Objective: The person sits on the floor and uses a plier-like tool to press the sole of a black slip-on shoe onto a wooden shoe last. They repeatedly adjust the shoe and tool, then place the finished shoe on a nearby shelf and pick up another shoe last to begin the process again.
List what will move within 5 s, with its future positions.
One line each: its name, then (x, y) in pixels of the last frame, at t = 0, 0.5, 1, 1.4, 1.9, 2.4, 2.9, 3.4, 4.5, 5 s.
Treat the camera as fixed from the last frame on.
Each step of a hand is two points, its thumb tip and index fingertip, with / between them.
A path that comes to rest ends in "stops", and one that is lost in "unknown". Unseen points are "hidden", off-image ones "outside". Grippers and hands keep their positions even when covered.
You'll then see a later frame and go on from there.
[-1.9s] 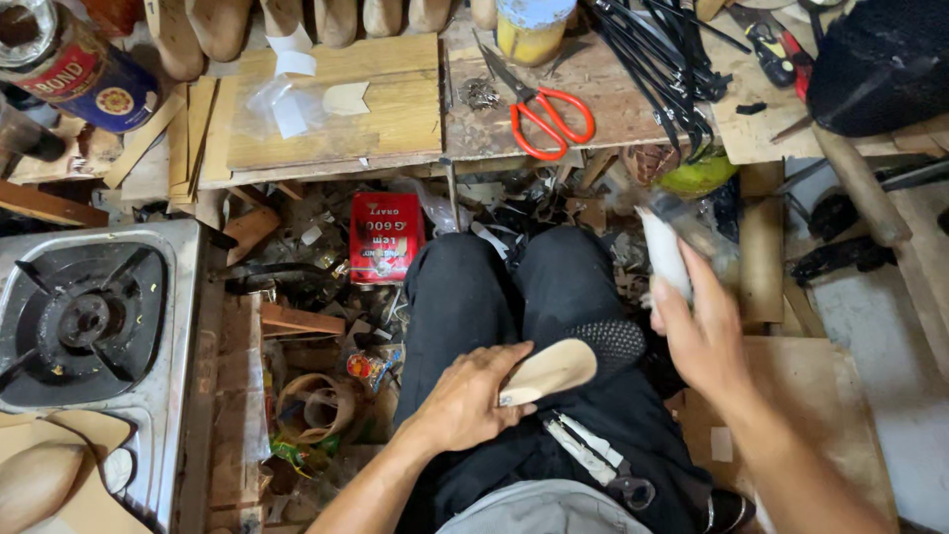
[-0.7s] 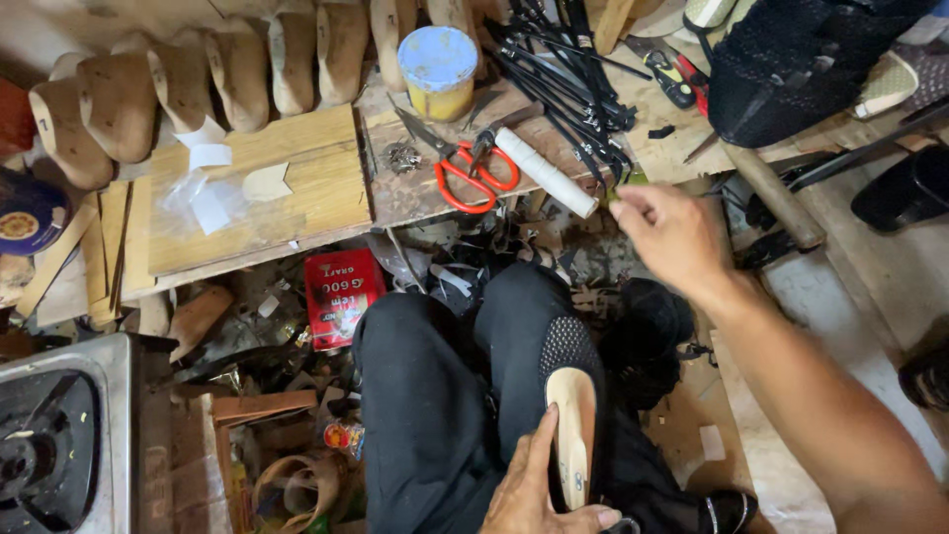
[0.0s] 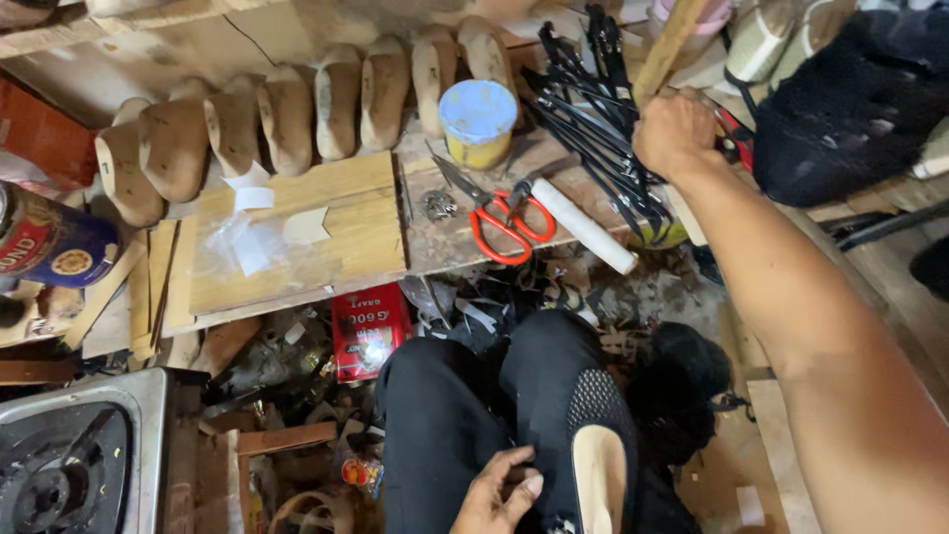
black mesh shoe on wooden last: (599, 463) (599, 463) (599, 463) (599, 463) (599, 463) (599, 463) (599, 463) (599, 463) (583, 484) (546, 475)
thin black strap with buckle: hidden (627, 116) (596, 284) (566, 443) (544, 433) (574, 473) (573, 487) (576, 483) (570, 488) (529, 476)
left hand: (548, 470)/(541, 435) (547, 462)/(544, 428) (528, 466)/(524, 431) (553, 434)/(551, 390) (539, 428)/(563, 422) (543, 472)/(559, 489) (547, 483)/(557, 499) (549, 484)/(557, 503) (579, 520)/(555, 494) (542, 491)/(533, 469)
right hand: (623, 112)/(644, 104) (626, 38)/(614, 25) unknown

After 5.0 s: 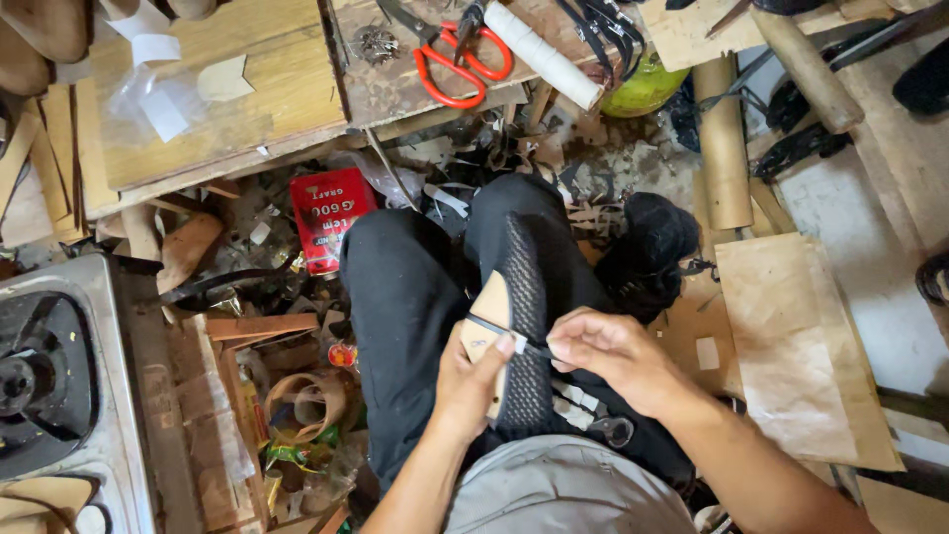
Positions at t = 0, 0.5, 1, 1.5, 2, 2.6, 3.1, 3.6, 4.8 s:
black mesh shoe on wooden last: (513, 326) (479, 303) (479, 297) (478, 296) (481, 299) (470, 275) (528, 262) (528, 295) (520, 280)
thin black strap with buckle: (497, 328) (468, 332) (466, 330) (465, 328) (468, 329) (459, 303) (540, 296) (539, 311) (506, 345)
left hand: (509, 339)/(501, 323) (450, 321)/(472, 298) (444, 317)/(471, 282) (444, 317)/(471, 285) (448, 320)/(476, 290) (476, 313)/(459, 297) (553, 367)/(505, 293) (518, 330)/(503, 327) (479, 343)/(496, 290)
right hand: (559, 347)/(552, 350) (518, 357)/(521, 351) (516, 354)/(516, 347) (519, 346)/(521, 353) (517, 351)/(522, 357) (527, 342)/(526, 300) (544, 327)/(568, 265) (574, 331)/(565, 283) (564, 364)/(550, 277)

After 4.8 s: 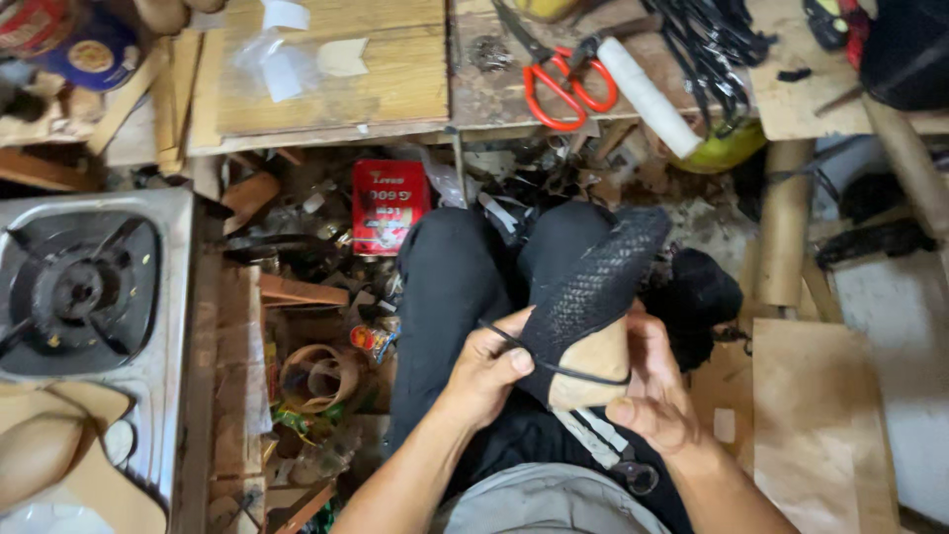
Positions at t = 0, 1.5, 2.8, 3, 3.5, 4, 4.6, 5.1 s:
hammer with white-wrapped handle: (641, 88) (641, 88) (645, 193) (695, 358) (661, 353) (558, 320) (585, 311) (597, 303)
black mesh shoe on wooden last: (590, 309) (515, 297) (539, 271) (542, 277) (537, 274) (531, 270) (531, 273) (527, 264)
left hand: (532, 360)/(553, 313) (499, 339)/(474, 274) (498, 309)/(474, 257) (498, 312)/(476, 260) (498, 313)/(473, 257) (482, 311)/(447, 253) (479, 314)/(443, 257) (228, 125)/(219, 118)
right hand: (614, 401)/(612, 312) (494, 320)/(499, 304) (614, 232)/(651, 163) (581, 343)/(605, 310) (585, 365)/(595, 327) (546, 346)/(557, 304) (571, 342)/(591, 301) (574, 331)/(600, 278)

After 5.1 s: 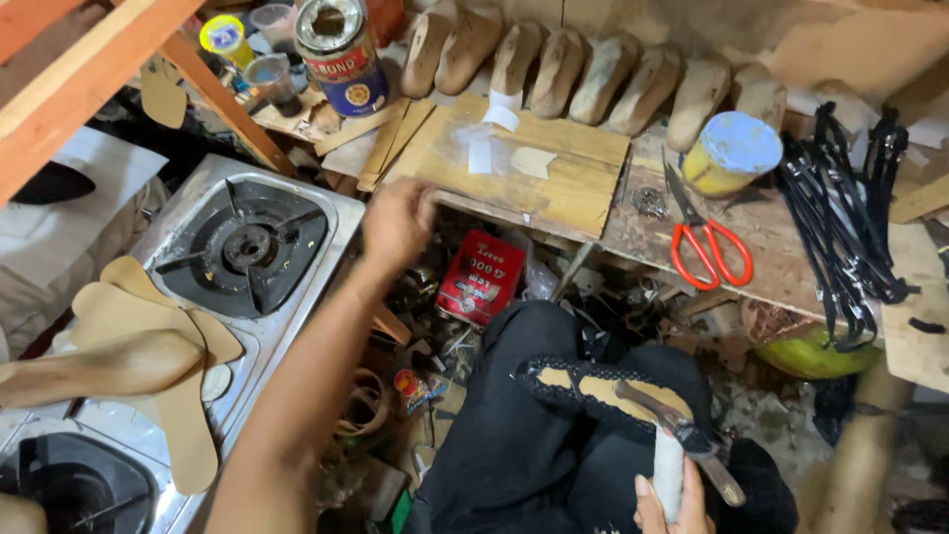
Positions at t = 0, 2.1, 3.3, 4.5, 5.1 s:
hammer with white-wrapped handle: (669, 460) (676, 443) (732, 389) (817, 468) outside
tan cardboard strip: hidden (509, 214) (619, 405) (612, 407) (612, 403)
left hand: (440, 188)/(434, 180) (482, 214)/(484, 220) (533, 381)/(545, 359) (558, 388)/(550, 365) (560, 385)/(549, 363)
right hand: (639, 478)/(681, 437) (651, 449)/(683, 425) (690, 415)/(711, 390) (765, 495)/(791, 481) (660, 524)/(667, 506)

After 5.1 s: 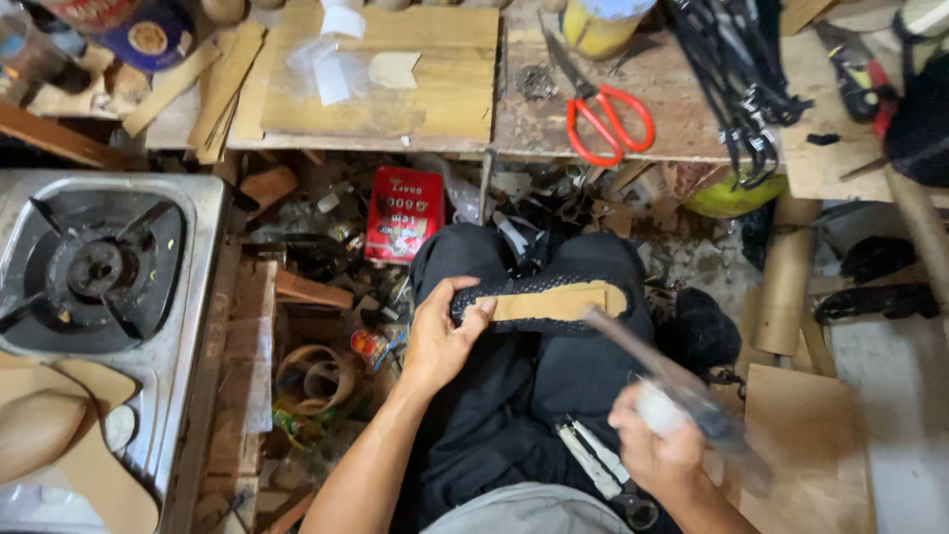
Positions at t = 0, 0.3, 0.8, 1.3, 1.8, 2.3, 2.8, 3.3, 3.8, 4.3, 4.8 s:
hammer with white-wrapped handle: (667, 411) (723, 406) (644, 344) (558, 338) (686, 137) (699, 157) stops
black mesh shoe on wooden last: (543, 304) (545, 303) (547, 299) (548, 299) (545, 294) (560, 297) (500, 348) (500, 335) (723, 217) outside outside
thin black strap with buckle: hidden hidden hidden hidden hidden (570, 325) (509, 348) (515, 323) (709, 211) outside hidden
left hand: (487, 303)/(474, 284) (487, 303)/(476, 284) (483, 294)/(474, 278) (473, 295)/(472, 278) (473, 280)/(471, 270) (516, 313)/(538, 316) (420, 264)/(520, 271) (418, 264)/(509, 261) (465, 246)/(497, 229) (498, 221)/(529, 207) (534, 212)/(584, 190)
right hand: (608, 401)/(612, 381) (675, 396)/(698, 361) (636, 385)/(654, 349) (555, 362)/(566, 329) (683, 172)/(699, 118) (553, 390)/(586, 308) (523, 468)/(555, 368) (520, 441)/(564, 364) (711, 309)/(731, 253) outside outside

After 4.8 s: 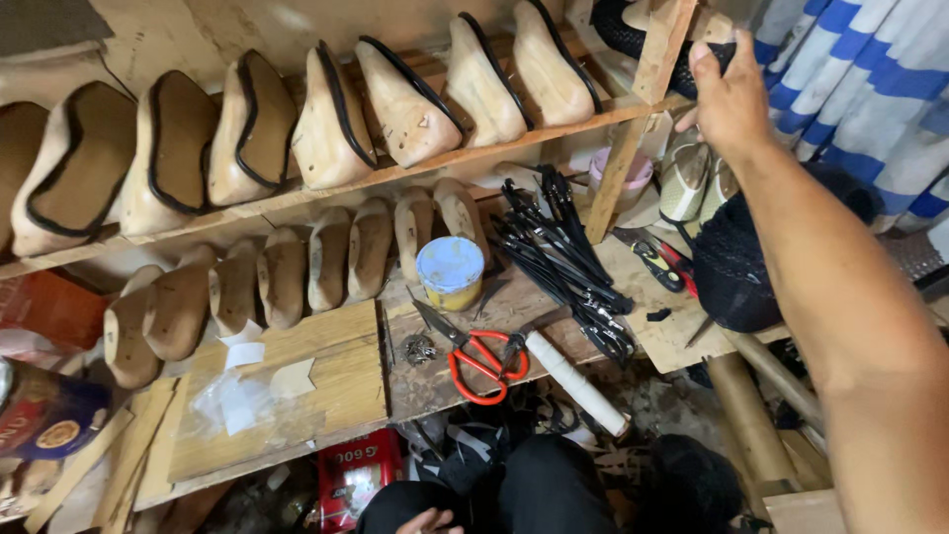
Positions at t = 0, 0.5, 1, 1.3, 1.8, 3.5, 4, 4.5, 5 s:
black mesh shoe on wooden last: (652, 30) (646, 95) (646, 95) (646, 95) hidden hidden hidden hidden hidden
wooden shoe last with insole: (555, 65) (555, 65) (590, 66) (583, 318) outside outside outside outside outside
loose black mesh shoe upper: hidden hidden hidden hidden hidden (770, 217) (730, 301) (681, 406) outside
left hand: (431, 491)/(472, 446) (440, 483)/(459, 441) (434, 501)/(448, 468) (416, 529)/(424, 486) outside outside outside/(386, 532) outside outside
right hand: (672, 4)/outside (584, 67)/(610, 30) (649, 37)/(612, 53) (700, 357)/(667, 357) (592, 517)/(585, 497) (726, 206)/(758, 213) unknown

